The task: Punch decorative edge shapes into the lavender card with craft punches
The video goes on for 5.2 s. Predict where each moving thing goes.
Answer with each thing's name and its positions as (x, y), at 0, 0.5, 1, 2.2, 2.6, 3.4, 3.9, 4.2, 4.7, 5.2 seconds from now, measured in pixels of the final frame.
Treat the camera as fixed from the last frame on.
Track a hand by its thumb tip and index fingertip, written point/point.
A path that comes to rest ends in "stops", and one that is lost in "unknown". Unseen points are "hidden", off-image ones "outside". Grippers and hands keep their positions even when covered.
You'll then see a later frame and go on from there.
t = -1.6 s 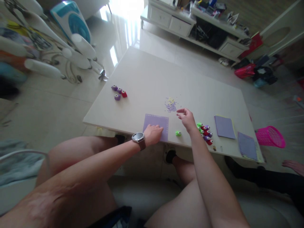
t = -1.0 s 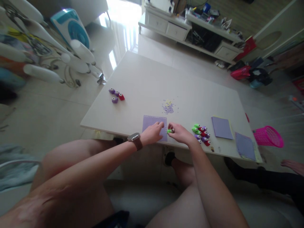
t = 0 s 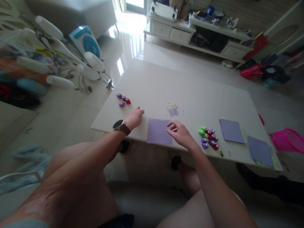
green craft punch: (201, 132) (201, 132) (201, 132) (176, 136) (175, 135) stops
left hand: (139, 117)/(144, 116) (144, 118)/(142, 118) (144, 116)/(139, 111) (161, 140)/(163, 142) (163, 138)/(164, 140) stops
right hand: (168, 130)/(168, 128) (166, 131)/(165, 130) (169, 133)/(168, 131) (181, 137)/(174, 136) stops

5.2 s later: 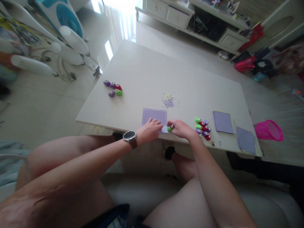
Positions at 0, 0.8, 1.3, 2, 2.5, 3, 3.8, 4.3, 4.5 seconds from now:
green craft punch: (170, 129) (168, 129) (167, 129) (167, 130) (167, 130) (172, 130) (175, 132) stops
left hand: (158, 132)/(159, 132) (158, 131)/(157, 129) (158, 132)/(158, 130) (169, 126)/(159, 127) (169, 126)/(160, 127) (161, 127)/(159, 127) (159, 129)/(158, 128) stops
right hand: (174, 130)/(168, 129) (168, 129)/(169, 128) (167, 129)/(169, 128) (167, 129)/(169, 126) (168, 129)/(169, 127) (173, 130)/(176, 128) (176, 134)/(173, 130) (178, 130)/(171, 129) (178, 131)/(171, 130)

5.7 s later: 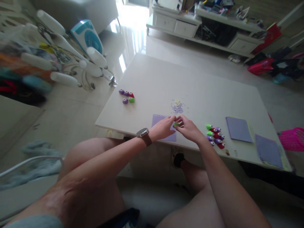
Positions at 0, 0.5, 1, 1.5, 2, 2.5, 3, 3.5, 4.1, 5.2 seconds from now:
green craft punch: (175, 125) (159, 117) (148, 112) (138, 108) (129, 103) stops
green craft punch: (209, 127) (209, 127) (209, 127) (209, 127) (209, 127) (203, 126) (181, 134) (178, 133) stops
left hand: (173, 131)/(176, 124) (158, 118)/(161, 115) (148, 117)/(150, 114) (145, 112)/(142, 113) (158, 123)/(160, 121) (157, 127)/(160, 125) (164, 140)/(169, 140) (167, 137)/(168, 141) stops
right hand: (174, 126)/(176, 123) (172, 123)/(176, 120) (173, 127)/(173, 125) (173, 129)/(172, 126) (181, 128)/(180, 126) (199, 129)/(199, 129) (187, 135)/(180, 133) (182, 135)/(179, 134) stops

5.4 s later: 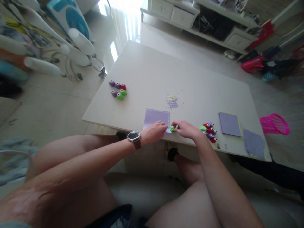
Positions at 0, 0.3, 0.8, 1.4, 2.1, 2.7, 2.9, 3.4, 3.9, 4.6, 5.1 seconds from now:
green craft punch: (172, 129) (172, 129) (171, 130) (170, 131) (170, 130) (171, 132) (170, 132) (173, 131) (175, 132) (181, 133) (181, 133)
left hand: (161, 132)/(164, 134) (162, 132)/(164, 134) (163, 134)/(164, 134) (163, 132)/(162, 131) (169, 131)/(163, 131) (172, 129)/(164, 129) (172, 131)/(165, 127) (168, 133)/(164, 128) (164, 135)/(164, 129) stops
right hand: (175, 130)/(172, 130) (174, 131)/(172, 130) (173, 133)/(172, 131) (171, 130)/(173, 130) (171, 130)/(172, 129) (169, 132)/(172, 130) (170, 132)/(172, 130) (174, 131)/(176, 130) (178, 133)/(174, 130) (181, 133)/(175, 132) (181, 125)/(176, 119)

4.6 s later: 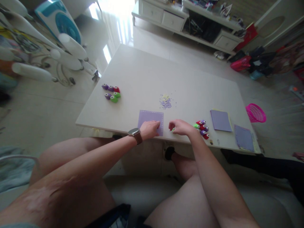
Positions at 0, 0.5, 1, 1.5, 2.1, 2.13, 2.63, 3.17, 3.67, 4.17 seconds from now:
green craft punch: (173, 131) (173, 131) (173, 131) (173, 131) (167, 121) (166, 119) (144, 107) (128, 106) (114, 105) (114, 105)
left hand: (158, 134)/(158, 129) (158, 134)/(158, 130) (158, 134)/(158, 130) (158, 134)/(158, 129) (161, 127)/(163, 121) (162, 125)/(164, 119) (145, 111)/(149, 107) (118, 110)/(116, 102) (145, 126)/(149, 120) (144, 134)/(150, 127)
right hand: (176, 132)/(170, 131) (174, 124)/(170, 118) (174, 128)/(168, 126) (174, 129)/(171, 125) (168, 123)/(166, 121) (167, 122)/(166, 119) (159, 114)/(161, 112) (163, 120)/(162, 118) (180, 131)/(178, 129) (197, 137)/(199, 136)

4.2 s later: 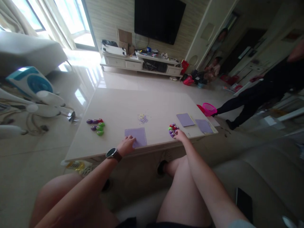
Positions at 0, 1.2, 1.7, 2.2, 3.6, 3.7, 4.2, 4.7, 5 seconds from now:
purple craft punch: (173, 135) (151, 137) (150, 137) (150, 138) (150, 141) stops
left hand: (132, 149)/(136, 142) (137, 144)/(140, 145) (140, 143)/(142, 144) (140, 143)/(142, 144) (141, 146)/(143, 143) (141, 146)/(143, 144) (141, 146)/(143, 144) (141, 144)/(142, 142) (142, 143)/(142, 143)
right hand: (173, 136)/(174, 134) (151, 139)/(150, 137) (150, 139)/(149, 138) (151, 140)/(149, 139) (152, 143)/(149, 142) (153, 143)/(149, 142) (151, 143)/(148, 142) stops

